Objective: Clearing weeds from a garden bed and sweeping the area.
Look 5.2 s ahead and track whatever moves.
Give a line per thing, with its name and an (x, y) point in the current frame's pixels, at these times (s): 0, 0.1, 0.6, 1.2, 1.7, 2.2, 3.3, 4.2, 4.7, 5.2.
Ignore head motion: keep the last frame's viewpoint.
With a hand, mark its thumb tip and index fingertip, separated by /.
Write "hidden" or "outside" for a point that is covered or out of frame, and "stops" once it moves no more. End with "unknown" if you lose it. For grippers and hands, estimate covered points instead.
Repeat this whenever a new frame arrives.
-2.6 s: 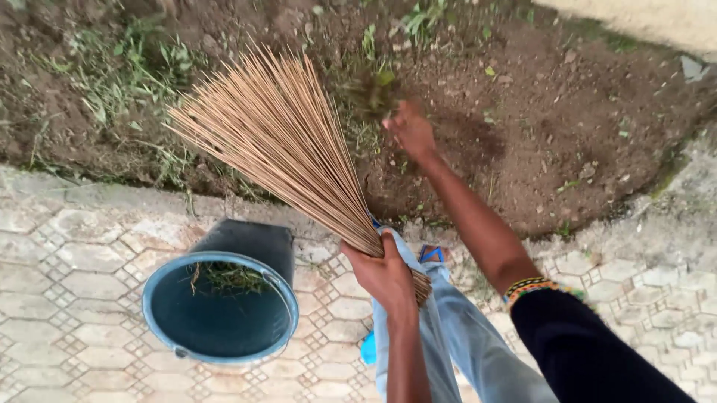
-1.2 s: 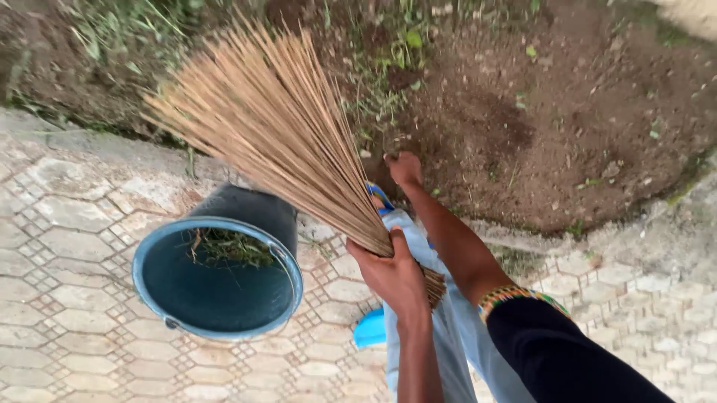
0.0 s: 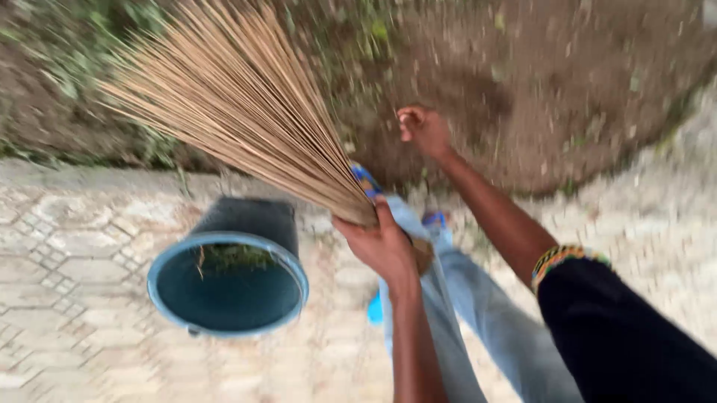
straw hand broom: (258, 123) (248, 121) (294, 126) (338, 105) (410, 100) (495, 76) (555, 84) (545, 72) stops
left hand: (377, 199)/(344, 198) (376, 200)/(347, 197) (401, 208)/(369, 200) (432, 204)/(393, 198) (476, 203)/(426, 188) (530, 198)/(496, 181) (560, 203)/(529, 181) (546, 198)/(518, 180) stops
right hand: (405, 120)/(401, 116) (409, 158)/(411, 158) (407, 176)/(407, 176) (435, 184)/(445, 185) (424, 187)/(430, 189) (441, 156)/(441, 161) (453, 163)/(472, 150) (458, 156)/(467, 142) (451, 144)/(457, 128) (470, 177)/(474, 165)

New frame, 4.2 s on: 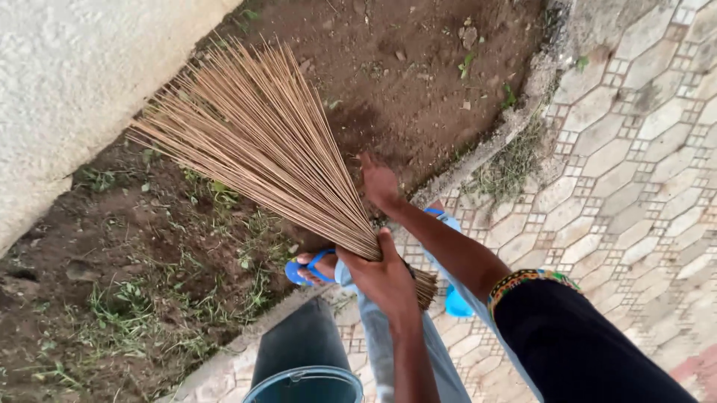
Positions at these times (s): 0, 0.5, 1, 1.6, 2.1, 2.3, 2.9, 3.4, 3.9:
straw hand broom: (277, 154) (273, 165) (263, 176) (254, 188) (222, 206) (214, 215) stops
left hand: (383, 234)/(352, 235) (379, 238)/(342, 238) (370, 250)/(336, 249) (365, 259)/(328, 258) (345, 274)/(315, 272) (338, 279)/(304, 280) (336, 275)/(298, 275) (340, 271)/(306, 275) (341, 270)/(308, 271)
right hand: (363, 178)/(360, 161) (351, 173)/(347, 153) (401, 171)/(394, 160) (372, 178)/(372, 164) (397, 180)/(393, 171) (396, 192)/(393, 174) (369, 190)/(369, 174) (389, 192)/(383, 175) (374, 203)/(371, 183)

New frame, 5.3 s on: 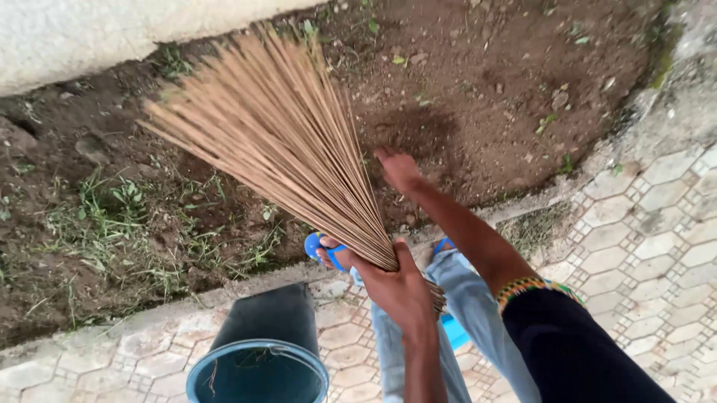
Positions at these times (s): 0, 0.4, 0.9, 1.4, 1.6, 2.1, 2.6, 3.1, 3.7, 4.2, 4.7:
straw hand broom: (294, 154) (292, 152) (294, 152) (292, 150) (291, 153) (277, 153) (273, 155) (268, 170) (251, 164) (227, 159) (250, 149)
left hand: (397, 242)/(349, 238) (398, 243)/(358, 237) (399, 244)/(354, 240) (404, 242)/(356, 239) (402, 244)/(355, 240) (397, 245)/(347, 242) (387, 244)/(344, 242) (377, 249)/(337, 246) (370, 237)/(335, 239) (360, 231)/(317, 235) (378, 232)/(338, 233)
right hand: (385, 167)/(377, 152) (391, 163)/(383, 163) (408, 167)/(405, 159) (432, 179)/(429, 165) (412, 173)/(411, 171) (400, 177)/(397, 165) (386, 172)/(384, 165) (360, 172)/(356, 161) (371, 161)/(360, 153) (356, 155)/(355, 132) (414, 179)/(411, 169)

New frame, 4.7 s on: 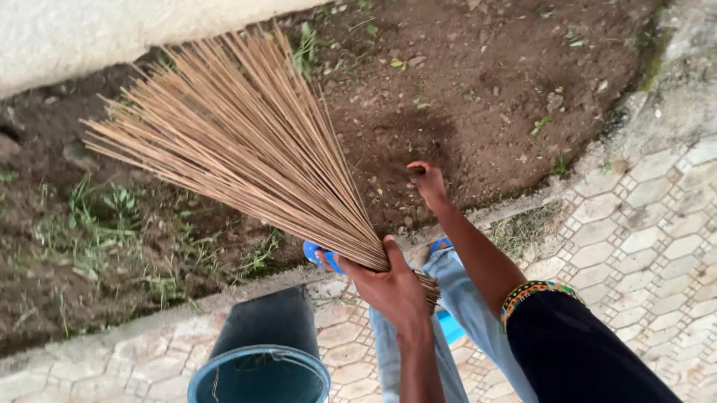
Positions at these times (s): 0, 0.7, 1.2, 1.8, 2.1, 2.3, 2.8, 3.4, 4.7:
straw hand broom: (258, 157) (312, 140) (317, 136) (300, 150) (302, 149) (302, 151) (301, 131) (310, 132) (271, 142)
left hand: (387, 239)/(347, 239) (425, 237)/(379, 234) (427, 237)/(390, 236) (414, 241)/(370, 239) (414, 242)/(366, 240) (412, 241)/(369, 236) (416, 229)/(369, 225) (421, 229)/(354, 228) (409, 226)/(352, 227)
right hand: (413, 178)/(410, 168) (392, 175)/(387, 167) (400, 177)/(399, 168) (399, 170)/(401, 156) (404, 169)/(405, 161) (389, 164)/(395, 145) (406, 181)/(411, 178) (410, 182)/(399, 172) (352, 160)/(343, 124)

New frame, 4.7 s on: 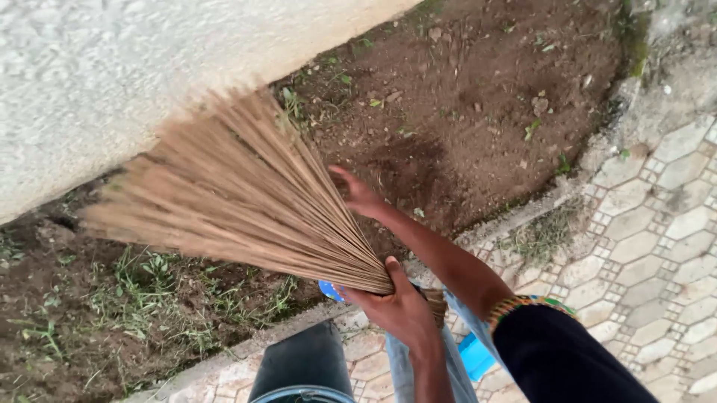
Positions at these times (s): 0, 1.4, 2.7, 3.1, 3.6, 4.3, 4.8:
straw hand broom: (255, 204) (365, 145) (350, 159) (332, 161) (303, 191) (279, 254) (266, 275)
left hand: (389, 258)/(340, 266) (452, 223)/(419, 222) (424, 244)/(388, 243) (410, 243)/(370, 245) (400, 260)/(361, 259) (389, 303)/(364, 302) (375, 317)/(350, 318)
right hand: (349, 195)/(335, 165) (405, 127)/(403, 107) (402, 137)/(396, 133) (385, 112)/(378, 98) (432, 176)/(430, 182) (399, 199)/(395, 193) (374, 191)/(373, 184)

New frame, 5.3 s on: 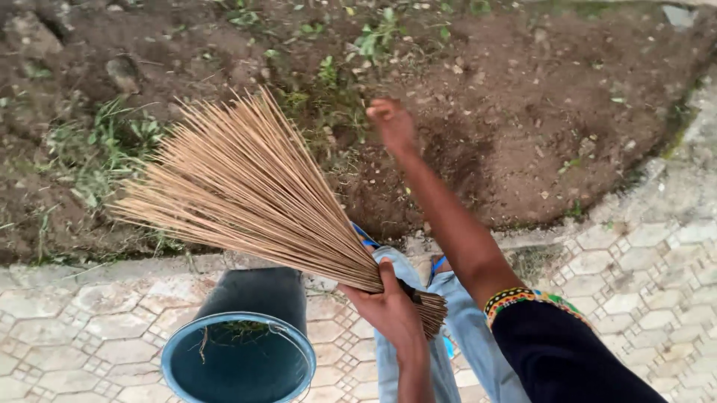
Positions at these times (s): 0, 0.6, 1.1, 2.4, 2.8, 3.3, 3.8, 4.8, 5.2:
straw hand broom: (263, 201) (255, 208) (247, 221) (240, 194) (186, 241) (217, 234) (218, 239) (224, 236) (225, 227)
left hand: (385, 261)/(355, 256) (380, 260)/(350, 258) (378, 272)/(347, 272) (388, 264)/(336, 265) (373, 265)/(329, 266) (389, 258)/(370, 259) (387, 260)/(370, 263) (385, 259)/(370, 264) (393, 254)/(380, 261)
right hand: (375, 117)/(379, 108) (407, 156)/(407, 153) (392, 188)/(386, 177) (374, 146)/(368, 126) (397, 142)/(394, 136) (394, 178)/(397, 158) (410, 173)/(403, 163) (406, 171)/(402, 163) (380, 158)/(392, 139)

